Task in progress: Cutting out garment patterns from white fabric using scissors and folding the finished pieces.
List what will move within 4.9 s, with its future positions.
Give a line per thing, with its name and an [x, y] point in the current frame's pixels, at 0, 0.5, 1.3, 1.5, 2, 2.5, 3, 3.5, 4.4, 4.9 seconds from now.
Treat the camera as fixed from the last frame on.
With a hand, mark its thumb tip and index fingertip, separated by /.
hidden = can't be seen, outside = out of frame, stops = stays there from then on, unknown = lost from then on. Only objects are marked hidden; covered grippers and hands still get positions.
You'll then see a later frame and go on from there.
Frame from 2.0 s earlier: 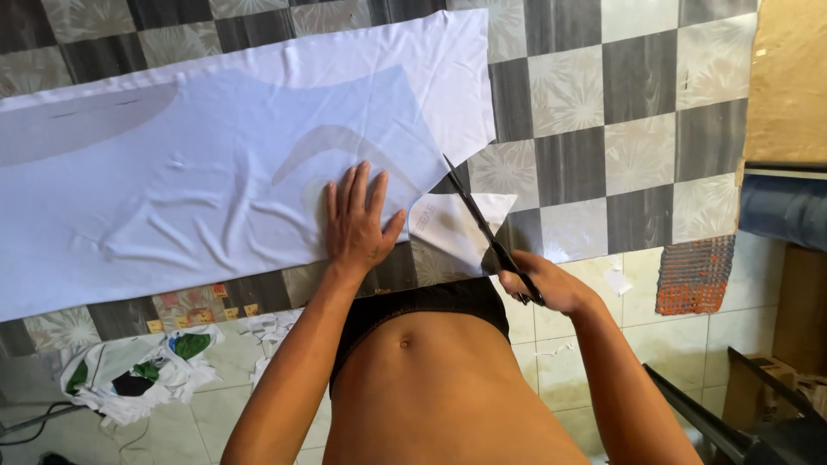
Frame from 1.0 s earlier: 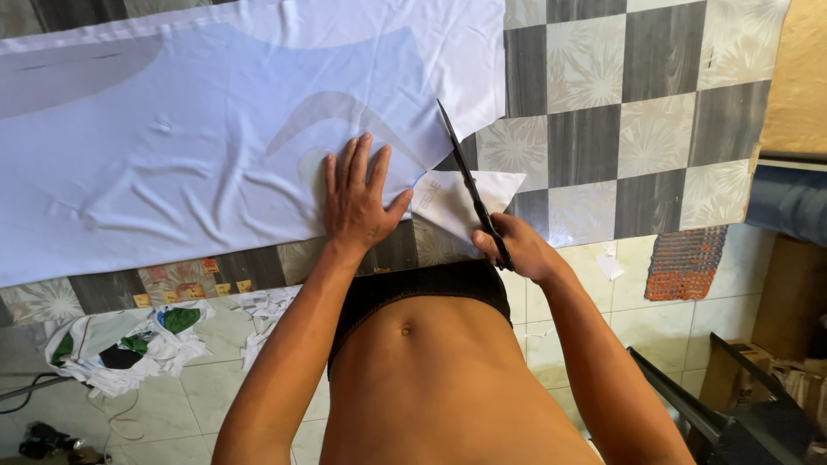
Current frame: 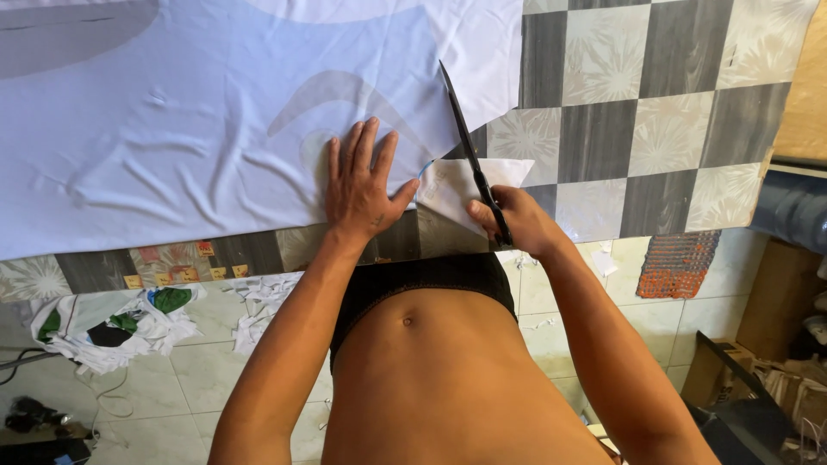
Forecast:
black tailor scissors: [472, 155] [464, 139] [451, 112] [449, 101] [441, 77] [435, 67] [431, 59] [454, 59] [549, 195] [563, 109]
left hand: [418, 178]/[394, 133] [419, 178]/[394, 133] [419, 179]/[393, 133] [418, 180]/[393, 133] [418, 179]/[393, 132] [415, 178]/[392, 135] [416, 178]/[390, 135] [449, 203]/[441, 169] [393, 198]/[367, 148] [444, 196]/[425, 158]
right hand: [459, 205]/[481, 222] [454, 188]/[477, 205] [438, 158]/[466, 179] [431, 147]/[459, 171] [420, 118]/[451, 148] [419, 97]/[448, 134] [413, 88]/[442, 117] [446, 102]/[477, 130] [561, 257]/[566, 246] [587, 158]/[610, 151]

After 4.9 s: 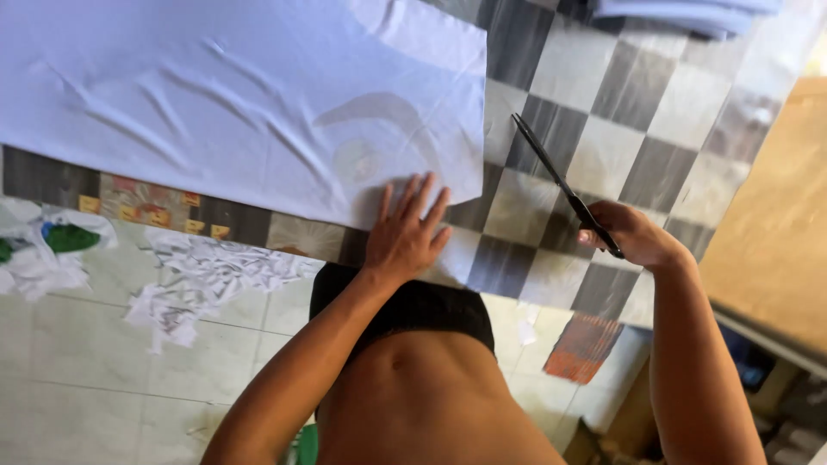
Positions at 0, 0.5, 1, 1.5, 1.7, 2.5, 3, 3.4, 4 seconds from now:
black tailor scissors: [566, 189] [555, 98] [542, 90] [543, 87] [544, 82] [528, 84] [518, 87] [494, 88] [467, 82]
left hand: [449, 226]/[446, 187] [449, 188]/[419, 150] stops
right hand: [574, 234]/[591, 235] [592, 135]/[609, 129] [590, 125]/[593, 109] [590, 123]/[604, 99] [586, 119]/[616, 93] [561, 122]/[594, 101] [546, 125]/[566, 113] [525, 134]/[550, 124] [486, 134]/[515, 123]

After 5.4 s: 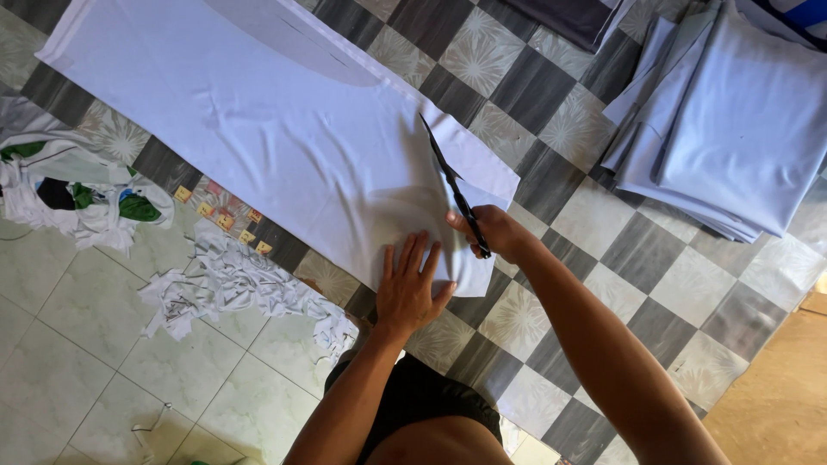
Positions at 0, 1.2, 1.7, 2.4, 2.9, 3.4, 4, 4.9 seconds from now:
black tailor scissors: [452, 181] [430, 154] [499, 203] [516, 239] [496, 230] [484, 217] [480, 206] [466, 187]
white fabric shirt panel: [284, 142] [284, 142] [280, 153] [313, 167] [308, 176] stops
curved white fabric offcut: [478, 164] [478, 164] [499, 172] [551, 180] stops
left hand: [456, 282]/[440, 243] [443, 282]/[437, 244] [445, 305]/[441, 268] [388, 240]/[360, 208] stops
right hand: [443, 216]/[468, 233] [415, 175]/[435, 201] [498, 242]/[521, 260] [524, 280]/[539, 285] [500, 275]/[534, 269] [487, 260]/[520, 259] [488, 261]/[525, 251] [486, 235]/[504, 228]

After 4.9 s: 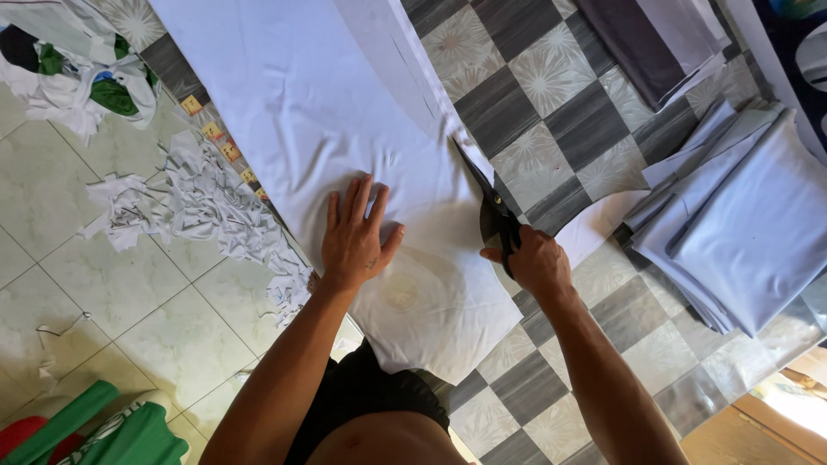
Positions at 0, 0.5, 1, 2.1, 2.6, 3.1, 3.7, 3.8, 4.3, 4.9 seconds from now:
black tailor scissors: [492, 199] [489, 191] [505, 210] [484, 183] [471, 170] [465, 159] [453, 138] [452, 140] [447, 128] [436, 108]
right hand: [496, 252]/[515, 250] [506, 244]/[515, 239] [506, 248]/[527, 259] [475, 232]/[510, 235] [459, 223]/[495, 228] [452, 204]/[488, 217] [444, 178]/[475, 198] [444, 179]/[475, 200] [435, 161]/[468, 186] [425, 143]/[461, 169]

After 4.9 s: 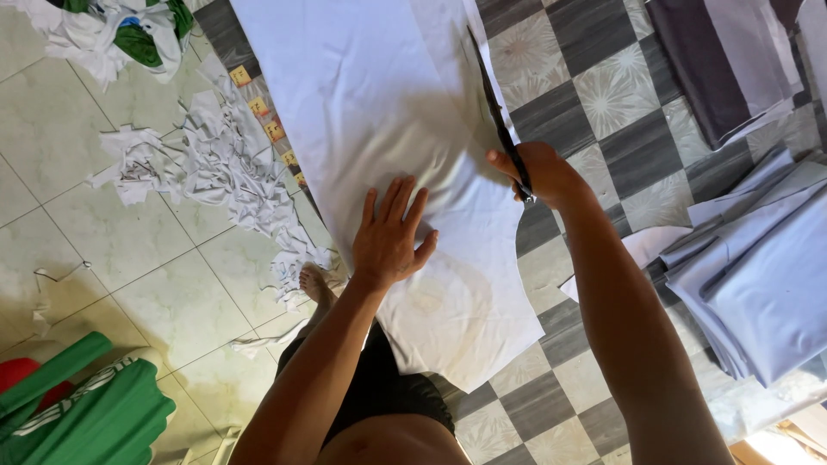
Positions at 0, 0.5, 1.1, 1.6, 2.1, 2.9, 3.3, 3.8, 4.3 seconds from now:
black tailor scissors: [499, 116] [494, 105] [485, 86] [478, 69] [475, 47] [463, 8] outside outside outside
right hand: [482, 151]/[513, 183] [476, 138]/[507, 171] [467, 118]/[499, 153] [459, 102]/[492, 138] [457, 76]/[487, 119] [447, 44]/[481, 80] [440, 26]/[483, 57] [431, 8]/[475, 48] outside/[466, 42]

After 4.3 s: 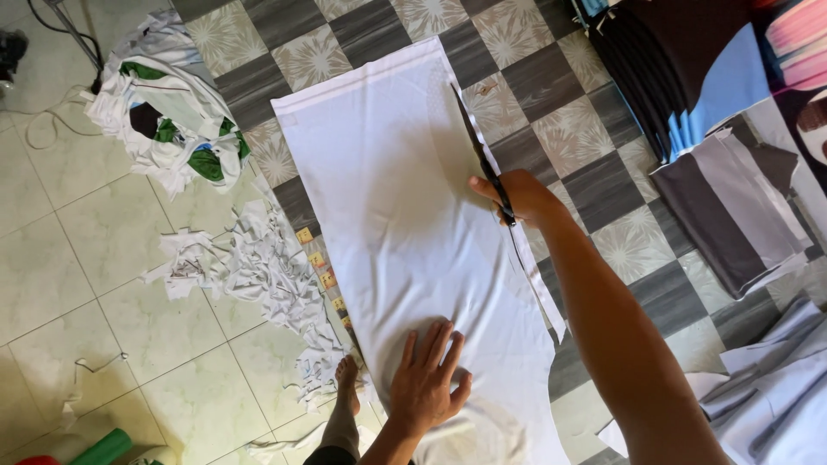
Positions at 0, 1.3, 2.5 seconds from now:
black tailor scissors: [482, 154] [471, 121] [460, 95]
right hand: [465, 178]/[497, 213] [453, 139]/[488, 174] [442, 111]/[477, 150]

